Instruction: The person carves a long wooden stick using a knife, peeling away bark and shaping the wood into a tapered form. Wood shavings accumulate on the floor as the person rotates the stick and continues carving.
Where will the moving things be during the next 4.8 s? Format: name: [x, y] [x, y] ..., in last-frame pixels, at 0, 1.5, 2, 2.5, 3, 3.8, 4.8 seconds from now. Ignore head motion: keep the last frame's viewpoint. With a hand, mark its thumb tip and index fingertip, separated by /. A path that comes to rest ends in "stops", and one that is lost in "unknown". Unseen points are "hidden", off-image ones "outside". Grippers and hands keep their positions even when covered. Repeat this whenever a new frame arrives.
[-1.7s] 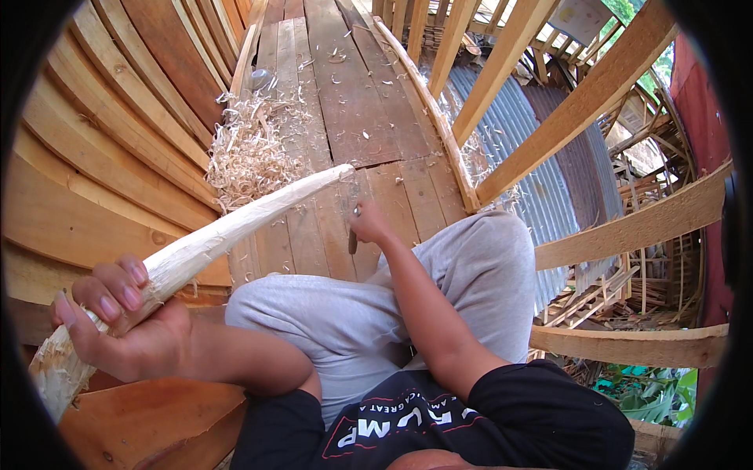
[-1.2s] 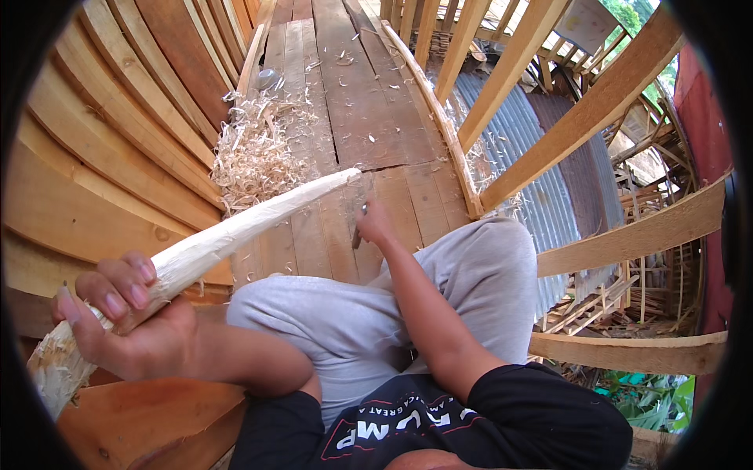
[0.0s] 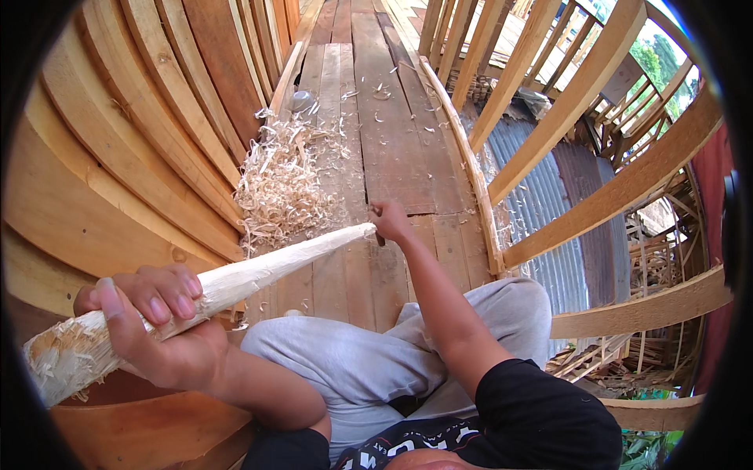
long peeled wooden stick: [253, 274] [284, 157] [279, 159] [262, 159] [261, 191] [270, 196] [275, 206]
carving knife: [376, 210] [424, 204] [424, 194] [405, 192] [391, 192] [374, 200] [362, 204]
left hand: [97, 293]/[101, 286] [364, 163]/[343, 156] [363, 168]/[341, 160] [349, 157]/[326, 155] [312, 179]/[286, 167] [297, 177]/[290, 181] [302, 187]/[294, 192]
right hand: [375, 215]/[377, 209] [427, 216]/[423, 212] [418, 206]/[418, 210] [404, 216]/[407, 208] [396, 213]/[397, 209] [393, 203]/[392, 224] [384, 202]/[387, 226]

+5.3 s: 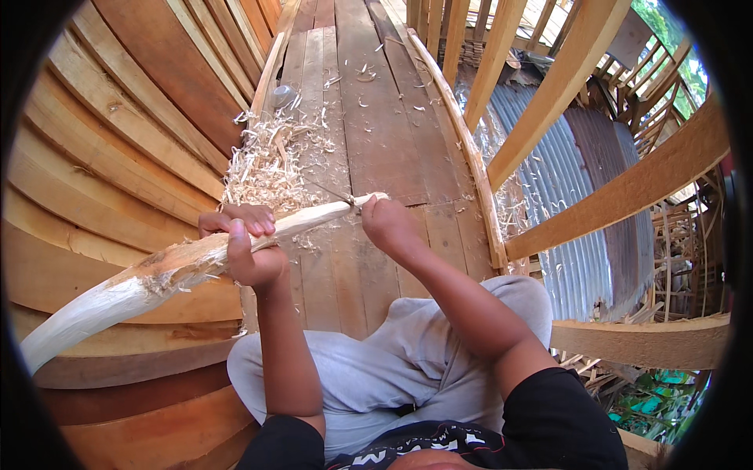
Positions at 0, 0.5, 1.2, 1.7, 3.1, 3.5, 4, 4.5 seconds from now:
long peeled wooden stick: [206, 254] [210, 254] [227, 264] [218, 257] [199, 260] [213, 255] stops
carving knife: [349, 201] [351, 198] [356, 207] [397, 207] [343, 204] [345, 198] [355, 191] [345, 197]
left hand: [238, 223]/[230, 225] [241, 224]/[240, 229] [261, 230]/[252, 231] [256, 228]/[250, 230] [225, 231]/[225, 235] [237, 233]/[237, 233] [252, 229]/[246, 228] [255, 229]/[251, 228]
right hand: [373, 197]/[377, 221] [374, 198]/[379, 218] [380, 195]/[384, 215] [399, 198]/[405, 217] [368, 201]/[371, 223] [365, 199]/[368, 220] [373, 191]/[374, 215] [375, 190]/[378, 212]

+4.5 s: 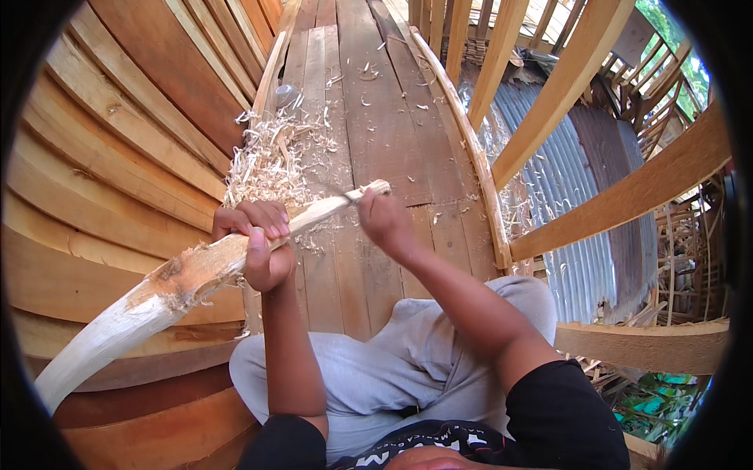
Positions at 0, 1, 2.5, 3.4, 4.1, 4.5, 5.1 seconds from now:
long peeled wooden stick: [218, 260] [218, 250] [219, 266] [207, 264] [212, 268] [214, 275] [202, 271]
carving knife: [347, 197] [391, 204] [380, 198] [382, 192] [384, 196] [409, 196] [410, 189]
left hand: [254, 232]/[251, 231] [261, 219]/[246, 212] [256, 274]/[256, 254] [249, 269]/[246, 255] [256, 270]/[247, 257] [261, 280]/[255, 264] [237, 276]/[231, 255]
right hand: [378, 190]/[380, 213] [397, 202]/[403, 218] [394, 200]/[398, 209] [397, 198]/[403, 211] [396, 193]/[400, 207] [421, 207]/[424, 212] [363, 241]/[391, 246]

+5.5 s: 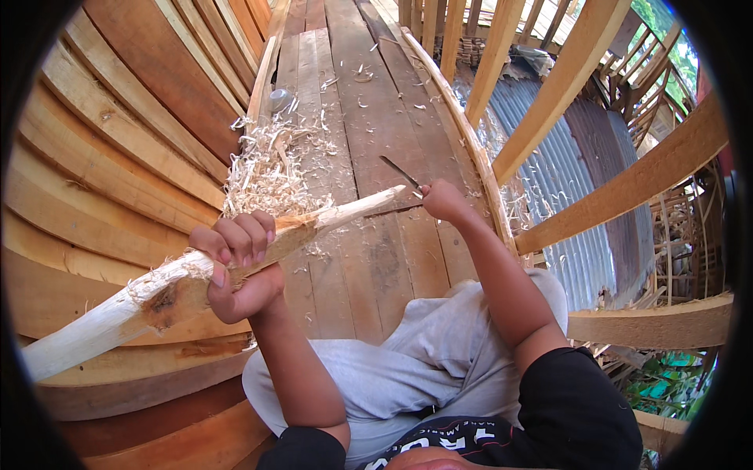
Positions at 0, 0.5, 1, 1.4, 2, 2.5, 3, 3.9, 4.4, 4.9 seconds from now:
long peeled wooden stick: [212, 264] [220, 260] [233, 258] [228, 267] [234, 275] [234, 283] [230, 269] [219, 266] [213, 265] [216, 280]
carving knife: [414, 183] [385, 195] [379, 189] [382, 194] [453, 163] [389, 167] [378, 200] [380, 205] [369, 208] [364, 211]
left hand: [221, 269]/[221, 257] [226, 263]/[225, 251] [240, 270]/[238, 256] [228, 278]/[226, 267] [167, 344]/[171, 321] [172, 346]/[172, 325] [243, 279]/[230, 251] [220, 263]/[221, 251] [208, 262]/[211, 253] [241, 279]/[236, 263]
right hand: [425, 194]/[428, 199] [398, 207]/[400, 215] [382, 190]/[400, 216] [385, 191]/[407, 210] [450, 148]/[459, 173] [392, 165]/[396, 186] [387, 206]/[390, 216] [395, 208]/[400, 221] [391, 209]/[394, 222] [385, 208]/[392, 222]

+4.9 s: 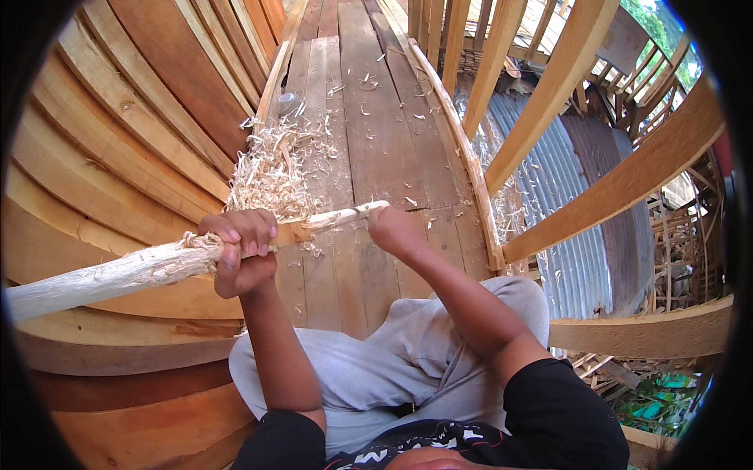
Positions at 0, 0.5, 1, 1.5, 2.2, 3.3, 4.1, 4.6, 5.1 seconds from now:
carving knife: [358, 211] [355, 212] [390, 207] [362, 210] [379, 204] [366, 209] [378, 203] stops
left hand: [234, 252]/[231, 239] [237, 256]/[233, 241] [253, 252]/[251, 238] [248, 248]/[241, 234] [254, 248]/[248, 235] [246, 271]/[239, 254] [256, 268]/[248, 251] [243, 245]/[233, 216] [248, 216]/[225, 215]
right hand: [377, 209]/[384, 223] [376, 208]/[381, 221] [400, 212]/[405, 221] [376, 210]/[382, 222] [389, 209]/[394, 216] [380, 209]/[387, 221] [390, 200]/[394, 213] [386, 202]/[393, 214] [386, 220]/[394, 232]

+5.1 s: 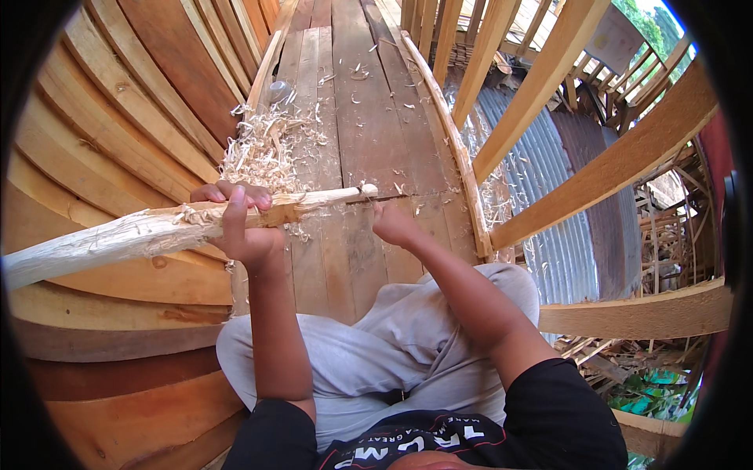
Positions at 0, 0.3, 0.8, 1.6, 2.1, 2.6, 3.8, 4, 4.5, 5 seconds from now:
long peeled wooden stick: [206, 223] [199, 221] [207, 225] [190, 221] [186, 215] [184, 216] [207, 217] [203, 223] [198, 228] [204, 218]
carving knife: [362, 193] [359, 193] [367, 189] [349, 193] [353, 191] [349, 192] [354, 178] [355, 182] [334, 188] [380, 181]
left hand: [240, 194]/[217, 194] [219, 204]/[203, 197] [255, 205]/[231, 197] [220, 204]/[198, 196] [219, 202]/[200, 190] [217, 199]/[199, 192] [235, 207]/[217, 196] [230, 212]/[211, 201] [221, 208]/[206, 206] [228, 202]/[211, 197]
right hand: [375, 206]/[382, 219] [371, 202]/[378, 214] [381, 204]/[386, 211] [363, 205]/[364, 205] [358, 203]/[361, 202] [358, 203]/[362, 212] [366, 186]/[372, 194] [367, 187]/[370, 198] [352, 187]/[358, 205] [388, 180]/[392, 197]

